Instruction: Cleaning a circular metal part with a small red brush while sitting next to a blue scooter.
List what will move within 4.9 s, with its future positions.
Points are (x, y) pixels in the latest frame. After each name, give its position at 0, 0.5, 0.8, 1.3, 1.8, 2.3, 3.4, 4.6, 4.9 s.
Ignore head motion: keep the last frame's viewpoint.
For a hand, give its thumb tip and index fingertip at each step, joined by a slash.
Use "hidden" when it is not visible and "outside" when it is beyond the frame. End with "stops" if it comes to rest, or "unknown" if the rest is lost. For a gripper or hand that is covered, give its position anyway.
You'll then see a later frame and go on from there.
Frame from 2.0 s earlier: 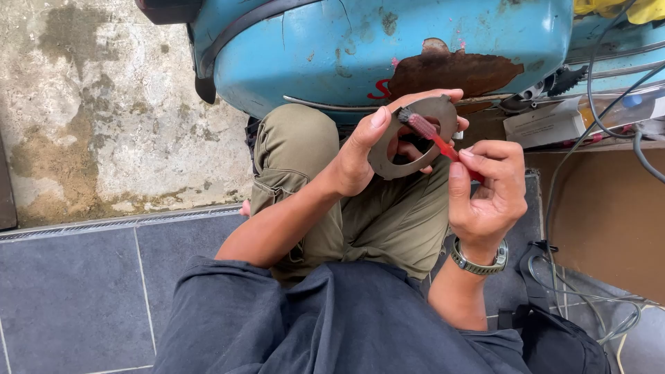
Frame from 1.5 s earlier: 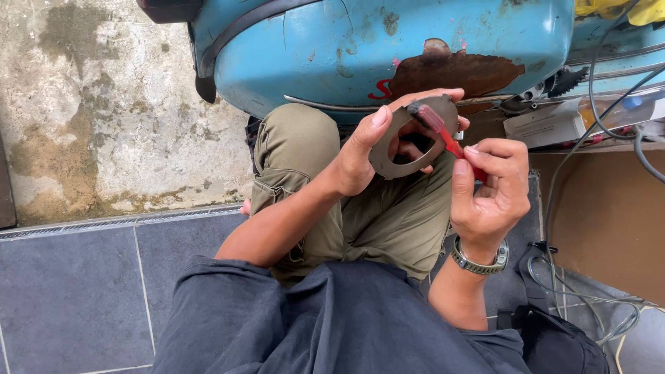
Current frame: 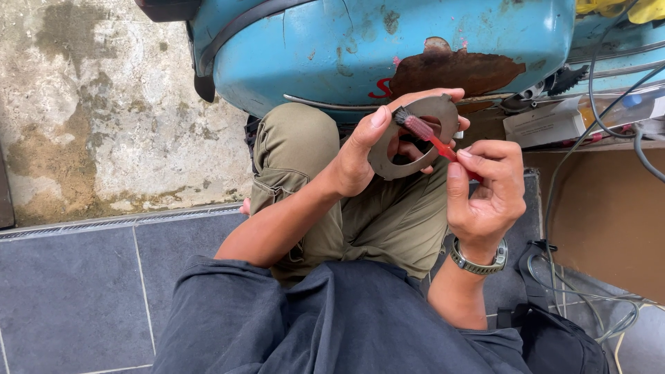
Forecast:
small red brush: (439, 144) (453, 139) (454, 139) (443, 142) (440, 144) (450, 139) (449, 138) (454, 137) (447, 139)

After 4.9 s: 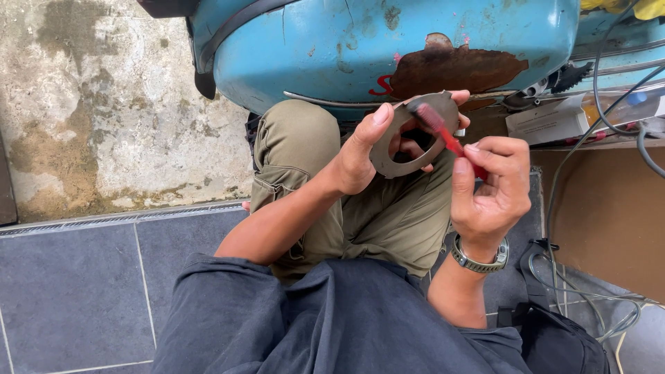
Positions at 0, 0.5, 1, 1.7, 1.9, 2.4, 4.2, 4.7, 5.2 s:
flat metal ring with tabs: (415, 134) (413, 135) (413, 136) (411, 134) (411, 135) (413, 135) (413, 134) (410, 131) (401, 132)
small red brush: (448, 138) (453, 136) (457, 135) (449, 137) (442, 140) (448, 138) (451, 136) (430, 142) (448, 130)
left hand: (385, 102)/(452, 93) (384, 103)/(453, 92) (383, 105)/(454, 93) (380, 107)/(450, 91) (382, 106)/(449, 89) (383, 106)/(452, 91) (382, 102)/(448, 92) (378, 90)/(451, 94) (364, 98)/(437, 99)
right hand: (460, 154)/(467, 143) (463, 153)/(470, 143) (466, 151)/(473, 140) (462, 153)/(469, 142) (457, 154)/(464, 144) (460, 155)/(467, 144) (457, 155)/(464, 144) (448, 155)/(454, 147) (457, 147)/(461, 139)

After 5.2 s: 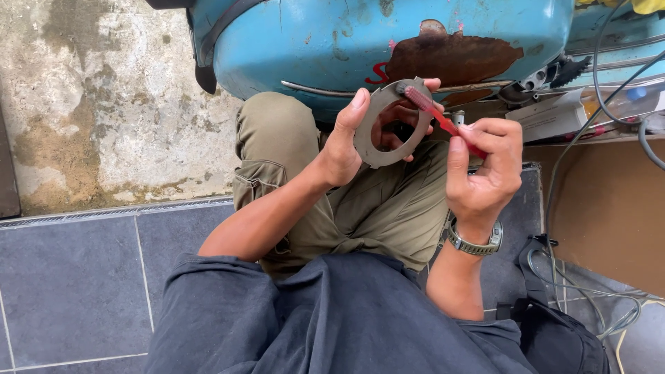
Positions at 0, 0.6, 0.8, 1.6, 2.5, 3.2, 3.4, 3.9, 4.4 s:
flat metal ring with tabs: (394, 123) (396, 138) (395, 140) (396, 146) (397, 157) (396, 159) (398, 156) (403, 137) (382, 133)
small red brush: (443, 121) (434, 136) (448, 133) (449, 153) (462, 168) (447, 178) (460, 170) (475, 154) (447, 141)
left hand: (356, 87)/(432, 88) (368, 106)/(430, 106) (367, 109)/(428, 108) (377, 118)/(429, 108) (383, 131)/(425, 140) (384, 134)/(428, 133) (384, 133)/(431, 128) (410, 164)/(429, 98) (410, 174)/(397, 100)
right hand: (452, 138)/(456, 130) (452, 148)/(455, 140) (456, 146)/(459, 138) (461, 167)/(467, 161) (473, 172)/(480, 165) (459, 180)/(468, 171) (467, 177)/(475, 167) (480, 162)/(484, 154) (455, 146)/(453, 135)

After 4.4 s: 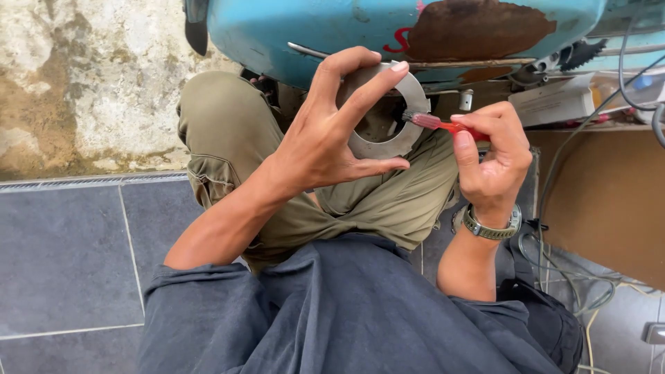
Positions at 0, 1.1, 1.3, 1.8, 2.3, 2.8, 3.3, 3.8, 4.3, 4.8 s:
flat metal ring with tabs: (380, 111) (360, 130) (358, 130) (355, 124) (358, 116) (364, 98) stops
small red brush: (448, 127) (429, 142) (427, 145) (427, 143) (430, 130) (433, 124) (427, 123) (427, 127) (436, 120) (437, 124)
left hand: (405, 159)/(401, 74) (384, 190)/(365, 94) (381, 194)/(349, 97) (374, 201)/(358, 87) (359, 196)/(357, 56) (355, 154)/(357, 18) (344, 136)/(363, 14) (313, 100)/(358, 7) (324, 107)/(371, 10) (323, 116)/(375, 15)
right hand: (455, 133)/(455, 121) (433, 146)/(430, 131) (431, 148)/(428, 132) (431, 149)/(427, 132) (435, 137)/(433, 123) (440, 131)/(438, 117) (439, 131)/(436, 117) (439, 131)/(436, 118) (444, 130)/(441, 116) (444, 131)/(443, 117)

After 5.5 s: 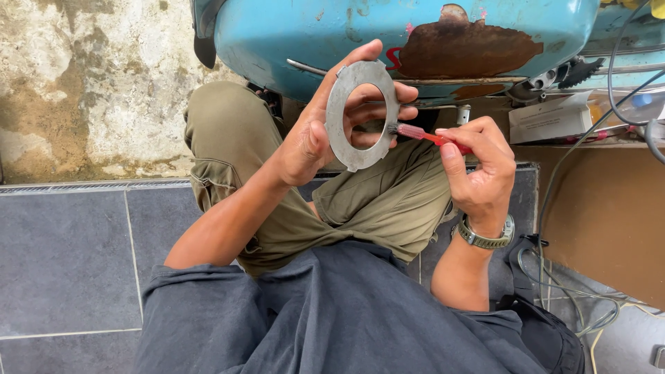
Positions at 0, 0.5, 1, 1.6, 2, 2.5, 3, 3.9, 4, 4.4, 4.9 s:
left hand: (317, 130)/(373, 46) (309, 135)/(375, 50) (312, 135)/(375, 50) (305, 134)/(375, 52) (302, 139)/(375, 52) (301, 138)/(373, 51) (297, 138)/(372, 51) (298, 141)/(373, 53) (298, 142)/(372, 53) (294, 141)/(372, 52) (304, 146)/(371, 55)
right hand: (441, 148)/(439, 134) (437, 151)/(435, 138) (436, 151)/(434, 138) (437, 151)/(435, 138) (439, 152)/(443, 139) (445, 150)/(460, 141) stops

